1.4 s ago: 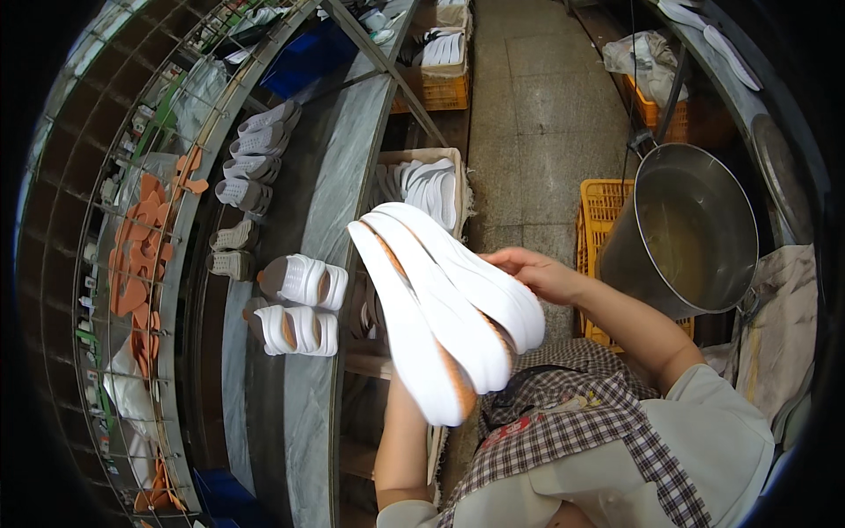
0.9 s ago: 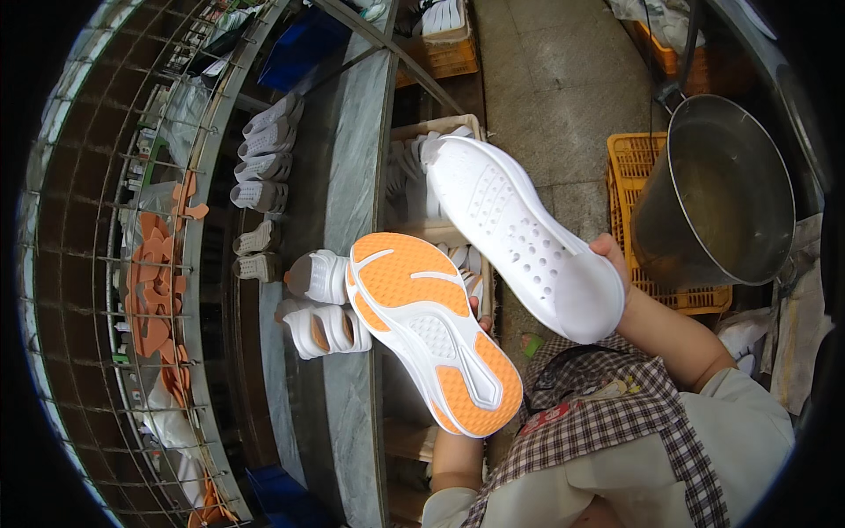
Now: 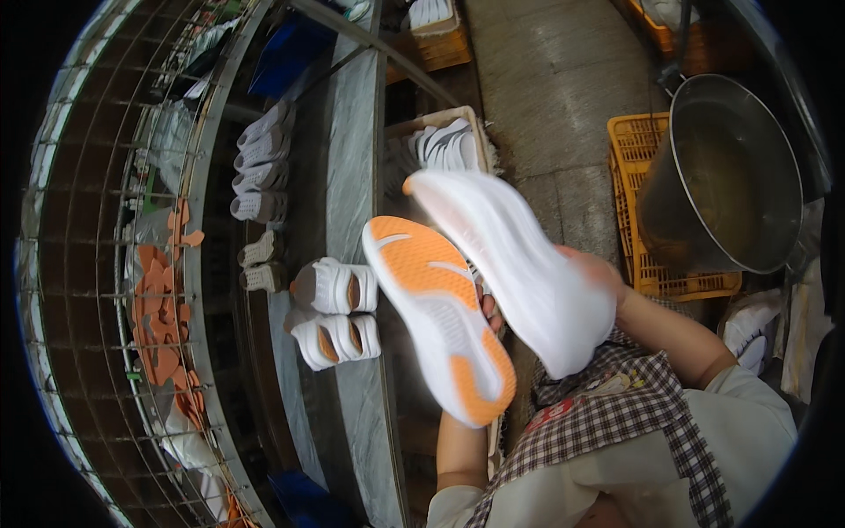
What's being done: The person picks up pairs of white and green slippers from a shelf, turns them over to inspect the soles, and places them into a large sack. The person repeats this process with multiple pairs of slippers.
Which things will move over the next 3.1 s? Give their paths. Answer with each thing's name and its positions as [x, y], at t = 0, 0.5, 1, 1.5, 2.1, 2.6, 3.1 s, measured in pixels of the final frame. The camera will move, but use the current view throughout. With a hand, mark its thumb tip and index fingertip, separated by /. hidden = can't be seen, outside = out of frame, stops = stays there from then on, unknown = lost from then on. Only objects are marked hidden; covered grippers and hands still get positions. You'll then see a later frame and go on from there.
stack of white shoe soles with orange treads: [475, 301] [557, 316] [639, 192] [733, 155] [724, 154] [747, 138] [477, 99]
left hand: [447, 304]/[473, 270] [470, 296]/[477, 218] [568, 257]/[562, 214] [703, 154]/[697, 118] [683, 161]/[683, 133] [696, 111]/[709, 83] [449, 176]/[424, 167]
right hand: [581, 281]/[530, 254] [600, 272]/[561, 283] [702, 269]/[670, 261] [686, 351]/[678, 340] [689, 349]/[681, 338] [690, 343]/[682, 334] [663, 314]/[652, 314]

